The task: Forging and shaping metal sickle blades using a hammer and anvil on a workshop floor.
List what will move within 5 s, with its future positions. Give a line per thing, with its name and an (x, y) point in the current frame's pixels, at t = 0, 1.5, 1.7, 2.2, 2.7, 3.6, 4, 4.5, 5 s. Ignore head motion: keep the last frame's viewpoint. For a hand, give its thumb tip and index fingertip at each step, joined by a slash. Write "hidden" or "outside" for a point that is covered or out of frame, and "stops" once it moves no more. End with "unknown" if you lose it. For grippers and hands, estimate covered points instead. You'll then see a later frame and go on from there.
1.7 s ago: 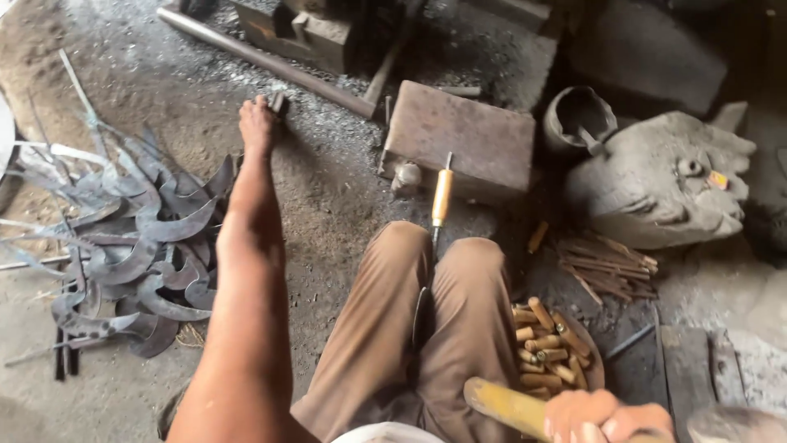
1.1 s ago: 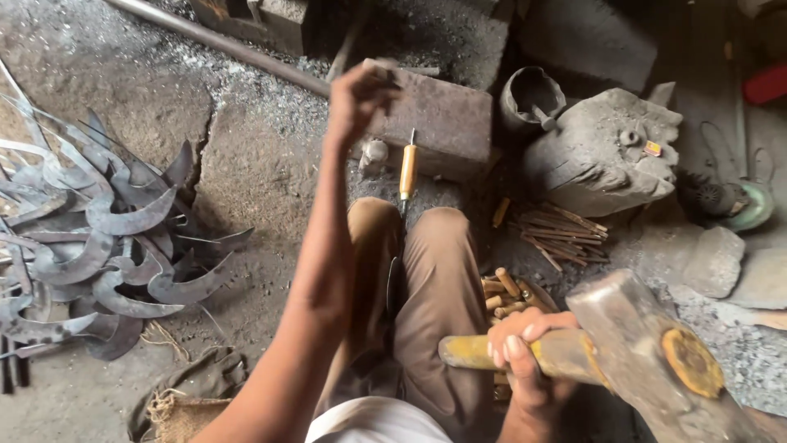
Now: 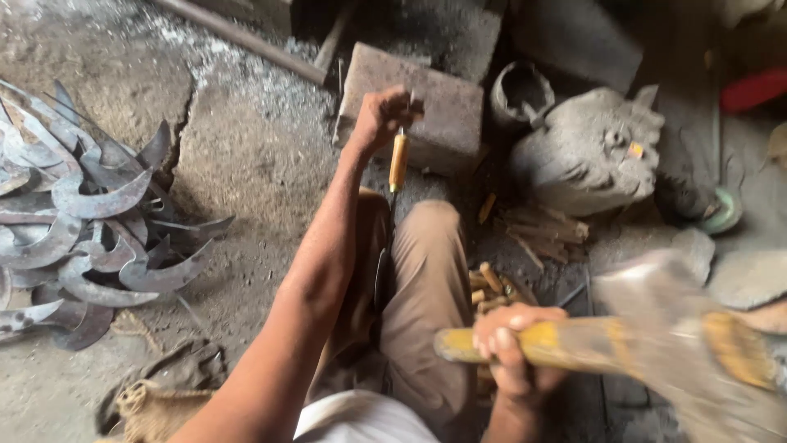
yellow-handled hammer: (596, 345) (518, 132) (434, 155) (441, 145) (446, 160) (459, 174) (635, 179) (502, 203) (466, 198)
sickle with wooden handle: (393, 203) (395, 169) (397, 160) (385, 182) (400, 155) (389, 151) (395, 155) stops
short metal punch tube: (411, 106) (252, 105) stops
left hand: (420, 113)/(415, 106) (410, 156)/(392, 159) (407, 156)/(392, 156) (397, 158)/(390, 166) (407, 148)/(395, 147) (412, 135)/(401, 143) (417, 145)/(408, 152) (422, 152)/(419, 149) (419, 153)/(414, 150)
right hand: (507, 331)/(526, 320) (493, 158)/(482, 176) (424, 154)/(434, 171) (427, 144)/(433, 163) (446, 150)/(439, 174) (452, 159)/(454, 178) (592, 175)/(579, 162) (482, 207)/(484, 213) (435, 205)/(448, 213)

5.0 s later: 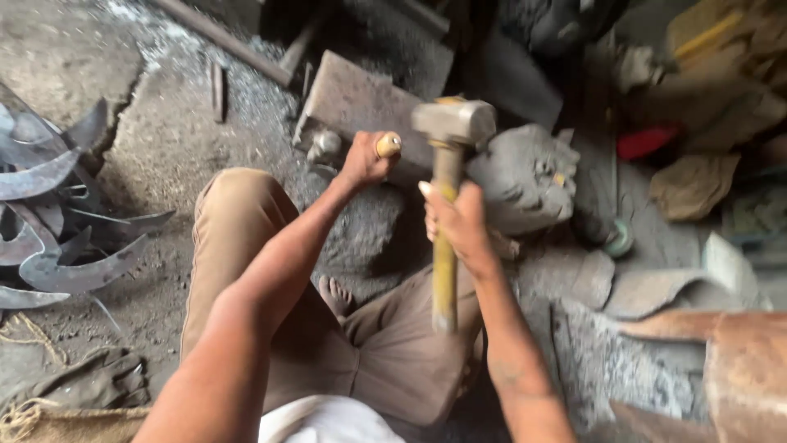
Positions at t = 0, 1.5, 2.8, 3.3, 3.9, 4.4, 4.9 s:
yellow-handled hammer: (446, 191) (445, 100) (398, 151) (420, 178) stops
sickle with wooden handle: (382, 150) (331, 188) (338, 195) (365, 167) (368, 153) (355, 169) (296, 87)
left hand: (397, 149)/(392, 145) (347, 141)/(345, 159) (355, 147)/(350, 165) (387, 147)/(371, 144) (396, 141)/(380, 134) (376, 114)/(372, 128) (249, 63)/(251, 61)
right hand: (418, 194)/(428, 204) (432, 92)/(435, 96) (385, 141)/(389, 144) (404, 169)/(409, 170) (404, 167)/(414, 165) stops

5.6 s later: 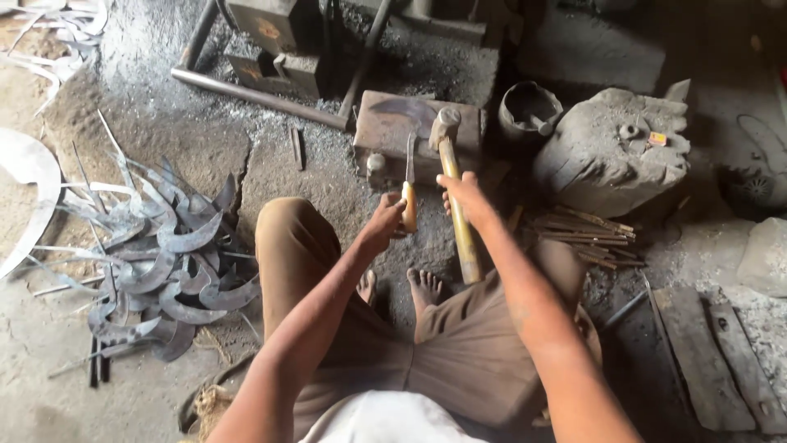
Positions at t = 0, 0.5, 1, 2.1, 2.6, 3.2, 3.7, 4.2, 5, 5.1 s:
yellow-handled hammer: (454, 182) (544, 94) (465, 124) (585, 175) (631, 188) (680, 202) (501, 190) (466, 222) (491, 136) (438, 178)
sickle with wooden handle: (409, 166) (410, 154) (415, 167) (463, 182) (470, 178) (462, 173) (459, 170) (429, 155) (415, 191) (417, 188)
left hand: (404, 198)/(405, 199) (411, 176)/(409, 196) (414, 181)/(414, 199) (432, 192)/(416, 189) (428, 189)/(422, 183) (424, 182)/(414, 176) (424, 181)/(416, 176) (424, 191)/(419, 205) (412, 208)/(419, 228) (416, 204)/(424, 228)
right hand: (438, 178)/(451, 181) (512, 112)/(519, 119) (448, 135)/(454, 140) (545, 187)/(556, 186) (515, 211)/(543, 199) (545, 214)/(561, 219) (468, 212)/(481, 212) (460, 216)/(477, 208) (454, 164)/(473, 151) (438, 179)/(457, 165)

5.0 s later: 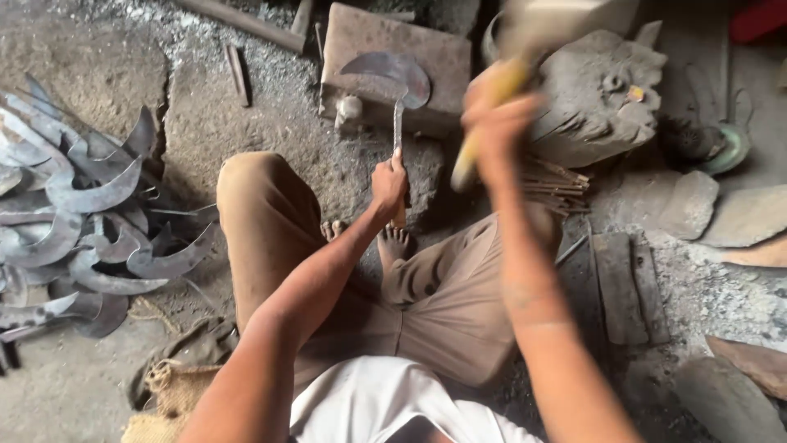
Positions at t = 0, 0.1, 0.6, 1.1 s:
yellow-handled hammer: (504, 80) (435, 120) (455, 107) (465, 133)
sickle with wooden handle: (398, 129) (400, 127) (396, 113) (389, 106)
left hand: (395, 149)/(400, 171) (399, 145)/(405, 170) (394, 128)/(397, 159) (377, 118)/(387, 136)
right hand: (458, 108)/(481, 95) (435, 122)/(457, 108) (436, 129)/(448, 129) (449, 146)/(460, 144)

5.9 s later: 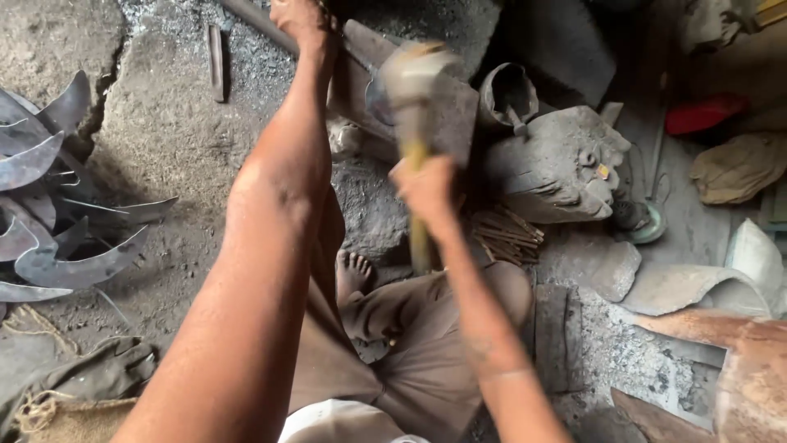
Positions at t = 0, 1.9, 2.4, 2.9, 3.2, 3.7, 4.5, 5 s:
yellow-handled hammer: (416, 148) (444, 179) (469, 178) (530, 162) (684, 182) (528, 153) (463, 201) (444, 170)
sickle with wooden handle: hidden (333, 77) (331, 78) (329, 79) (328, 79) (322, 70) (340, 60) (172, 101)
right hand: (411, 176)/(433, 164) (423, 186)/(438, 183) (442, 176)/(447, 182) (472, 178)/(495, 174) (535, 151)/(527, 167) (446, 161)/(458, 163) (414, 180)/(420, 180) (439, 123)/(455, 121)

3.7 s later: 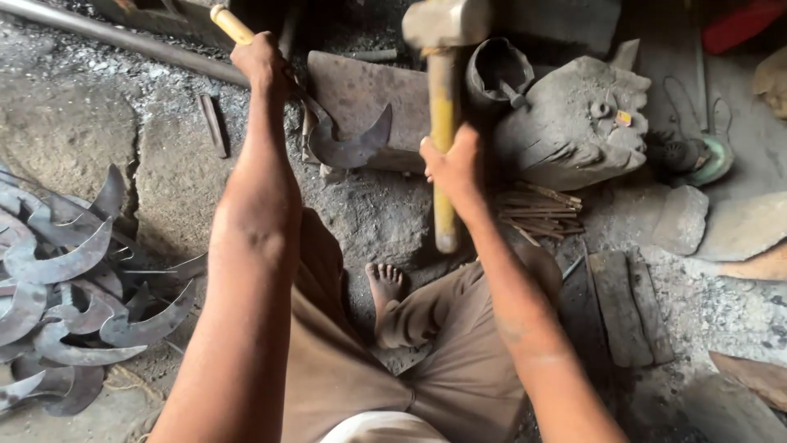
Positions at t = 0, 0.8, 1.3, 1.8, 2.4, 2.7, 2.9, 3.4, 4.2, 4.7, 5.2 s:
yellow-handled hammer: (443, 111) (419, 176) (407, 153) (411, 151) (411, 151) (411, 151) (411, 151) (411, 151) (411, 151) (398, 157) (451, 135)
sickle with wooden handle: (305, 98) (304, 84) (174, 165) hidden hidden hidden hidden hidden hidden hidden hidden
bare curved sickle blade: (129, 332) (129, 332) (129, 332) (129, 332) (129, 332) (102, 323) (107, 304) (18, 418) (148, 193) (292, 142) (307, 130)
left hand: (267, 33)/(264, 41) (283, 5)/(287, 24) (137, 109)/(113, 99) outside (133, 272)/(128, 292) (134, 266)/(144, 277) (139, 259)/(148, 269) (114, 316)/(114, 322) (178, 84)/(200, 88) (309, 138)/(312, 145) (340, 135)/(346, 144)
right hand: (422, 143)/(436, 142) (405, 171)/(411, 169) (418, 109)/(436, 102) (471, 98)/(479, 97) (470, 97)/(476, 98) (463, 111)/(466, 108) (461, 108)/(466, 107) (448, 113)/(453, 111) (431, 134)/(435, 131) (388, 147)/(381, 141) (426, 152)/(438, 140)

